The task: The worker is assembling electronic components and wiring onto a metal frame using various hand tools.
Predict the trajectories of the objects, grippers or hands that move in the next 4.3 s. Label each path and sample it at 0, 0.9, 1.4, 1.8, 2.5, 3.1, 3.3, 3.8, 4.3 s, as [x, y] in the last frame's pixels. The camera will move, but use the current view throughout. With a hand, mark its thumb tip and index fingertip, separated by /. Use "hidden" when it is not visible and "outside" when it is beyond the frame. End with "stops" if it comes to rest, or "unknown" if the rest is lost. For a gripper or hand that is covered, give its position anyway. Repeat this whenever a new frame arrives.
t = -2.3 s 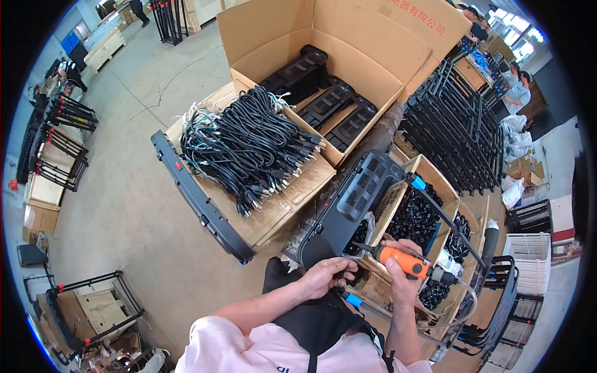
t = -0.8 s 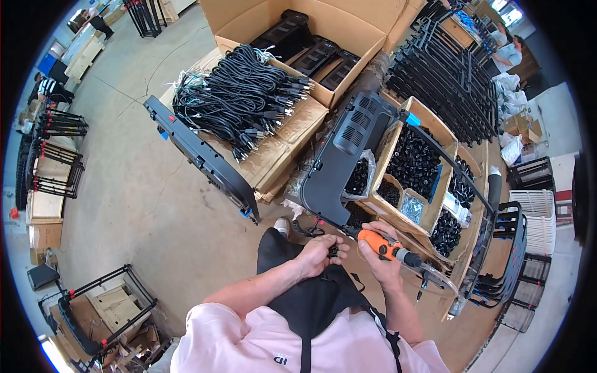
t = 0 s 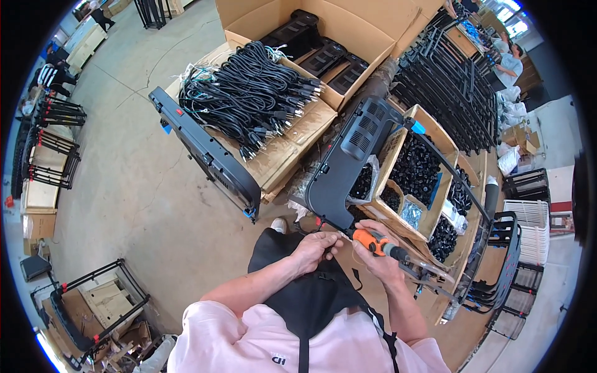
orange pneumatic screwdriver: [375, 243] [369, 242] [351, 232] [351, 228] [389, 211] [383, 200] [381, 202] [376, 199] [357, 187]
handful of small black screws: [327, 251] [324, 236] [320, 239] [314, 240] [321, 219] [327, 203] [327, 203] [328, 209] hidden
left hand: [335, 234]/[341, 237] [325, 217]/[336, 222] [320, 225]/[331, 232] [315, 223]/[324, 231] [331, 194]/[335, 203] [329, 185]/[336, 189] [330, 187]/[338, 188] [328, 190]/[338, 198] [332, 209]/[342, 209]
right hand: [358, 244]/[365, 229] [348, 241]/[354, 223] [334, 232]/[337, 219] [335, 231]/[337, 214] [370, 210]/[383, 188] [361, 202]/[373, 179] [362, 203]/[374, 180] [355, 199]/[367, 178] [337, 190]/[346, 169]

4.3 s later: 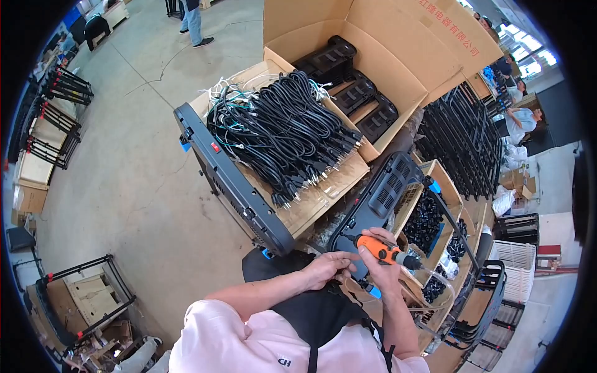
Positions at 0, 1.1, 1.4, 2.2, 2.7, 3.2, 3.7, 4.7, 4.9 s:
orange pneumatic screwdriver: [381, 250] [406, 258] [431, 252] [458, 178] [449, 172] [464, 178] [463, 178] [443, 157] [439, 156]
handful of small black screws: hidden [347, 248] [371, 245] [404, 235] hidden hidden hidden [407, 212] [405, 214]
left hand: [349, 260]/[357, 260] [350, 231]/[355, 237] [375, 227]/[380, 230] [410, 221]/[414, 226] [414, 209]/[415, 213] [412, 182]/[415, 188] [409, 169]/[416, 174] [405, 197]/[411, 205] [406, 200]/[412, 204]
right hand: [362, 250]/[373, 231] [386, 260]/[400, 241] [411, 254]/[422, 237] [445, 177]/[449, 168] [436, 174]/[437, 169] [450, 177]/[452, 166] [449, 180]/[452, 167] [429, 158]/[432, 150] [426, 158]/[429, 152]

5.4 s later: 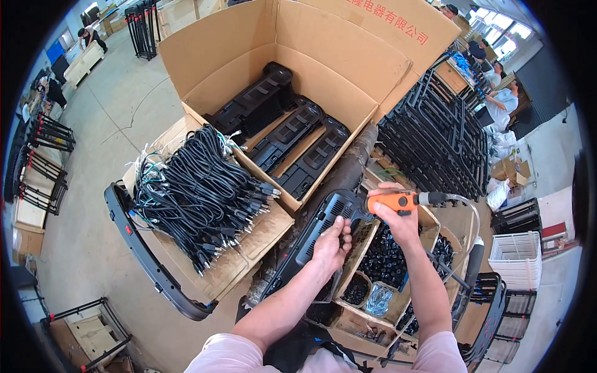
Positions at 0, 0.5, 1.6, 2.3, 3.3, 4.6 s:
orange pneumatic screwdriver: [394, 201] [384, 209] [352, 202] outside [346, 321] [346, 321]
black metal frame with vented plastic housing: [312, 241] [312, 241] [312, 241] [312, 241] [285, 227] [308, 238]
handful of small black screws: [341, 240] [339, 228] [325, 282] hidden hidden hidden
left hand: [340, 219]/[348, 223] [334, 209]/[345, 211] [324, 268]/[333, 271] [343, 306]/[345, 307] [337, 336]/[318, 333] [320, 329]/[324, 328]
right hand: [376, 206]/[381, 186] [365, 213]/[371, 191] [337, 207]/[345, 188] outside [339, 327]/[334, 328] [439, 237]/[440, 238]

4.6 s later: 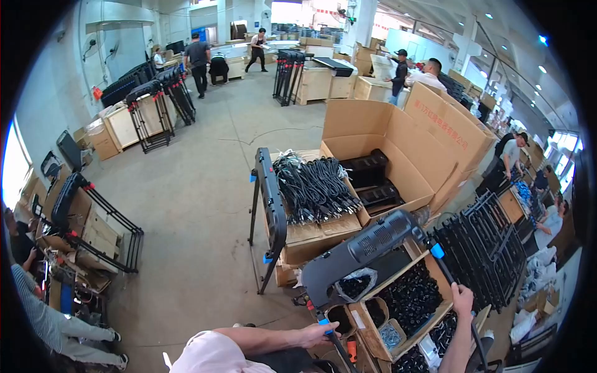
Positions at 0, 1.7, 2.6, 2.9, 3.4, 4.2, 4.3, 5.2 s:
black metal frame with vented plastic housing: [364, 254] [264, 216] [260, 198] stops
left hand: [337, 323]/[338, 331] [247, 187]/[249, 182] [234, 246]/[231, 248] [230, 299]/[226, 299] [271, 302]/[268, 301] [286, 330]/[282, 327] [285, 323]/[281, 318] unknown
right hand: [456, 285]/[457, 292] [253, 283]/[258, 278] [270, 320]/[273, 326] [274, 358]/[272, 363] outside unknown

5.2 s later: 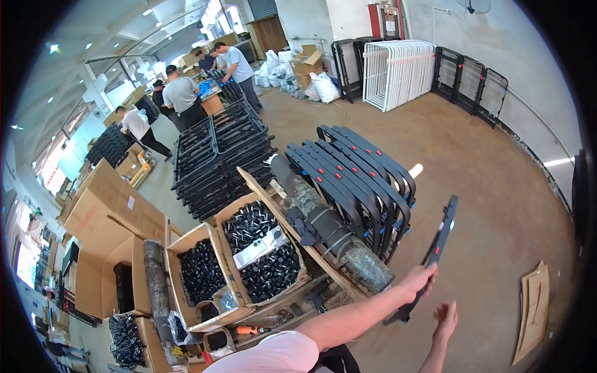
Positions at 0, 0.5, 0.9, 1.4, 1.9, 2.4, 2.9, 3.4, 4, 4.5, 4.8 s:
bare black U-shaped metal frame with blue clips: [437, 250] [434, 290] [307, 225] [235, 282] [258, 285] [262, 277] stops
black pistol-grip pneumatic driver: [317, 300] [317, 300] [317, 300] [317, 300] [317, 300] [331, 301] [350, 301] [367, 253] [365, 255] [369, 250] [325, 200]
left hand: [437, 264]/[436, 276] [398, 332]/[390, 335] [196, 300]/[199, 298] [171, 336]/[175, 340] [173, 339]/[169, 339] [165, 335]/[158, 333] [286, 264]/[291, 258] [371, 242]/[374, 245] [369, 244]/[373, 245] [374, 238]/[378, 240] [324, 185]/[328, 189]
right hand: [447, 308]/[439, 311] [397, 332]/[385, 331] [452, 307]/[442, 305] [340, 268]/[340, 273] [329, 298]/[329, 297] [328, 299]/[333, 296] [343, 313]/[354, 312] [361, 263]/[375, 268] [362, 270]/[369, 277] [361, 268]/[366, 270] [319, 213]/[329, 219]

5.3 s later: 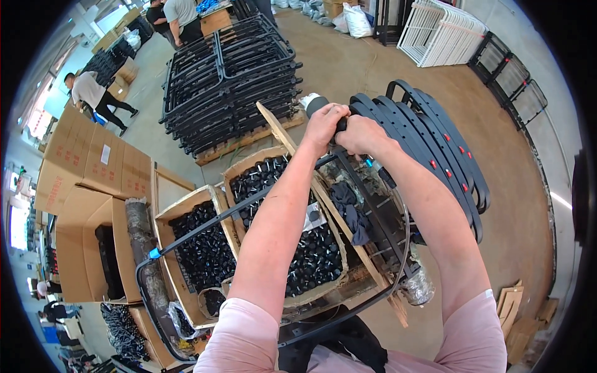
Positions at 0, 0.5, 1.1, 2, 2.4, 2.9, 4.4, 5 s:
black pistol-grip pneumatic driver: [342, 127] [345, 131] [344, 132] [206, 197] [206, 199] [208, 202] [281, 357] [282, 359]
left hand: [346, 107]/[350, 112] [348, 111]/[351, 117] [349, 112]/[353, 118] [200, 178]/[207, 182] [199, 180]/[207, 183] [199, 185]/[207, 188] [285, 354]/[291, 348] [285, 355]/[289, 350]
right hand: [343, 138]/[349, 144] [347, 144]/[355, 152] [348, 147]/[349, 149] [210, 211]/[220, 213] [210, 213]/[222, 212] [214, 215]/[227, 216] [289, 367]/[306, 360] [293, 371]/[307, 365]

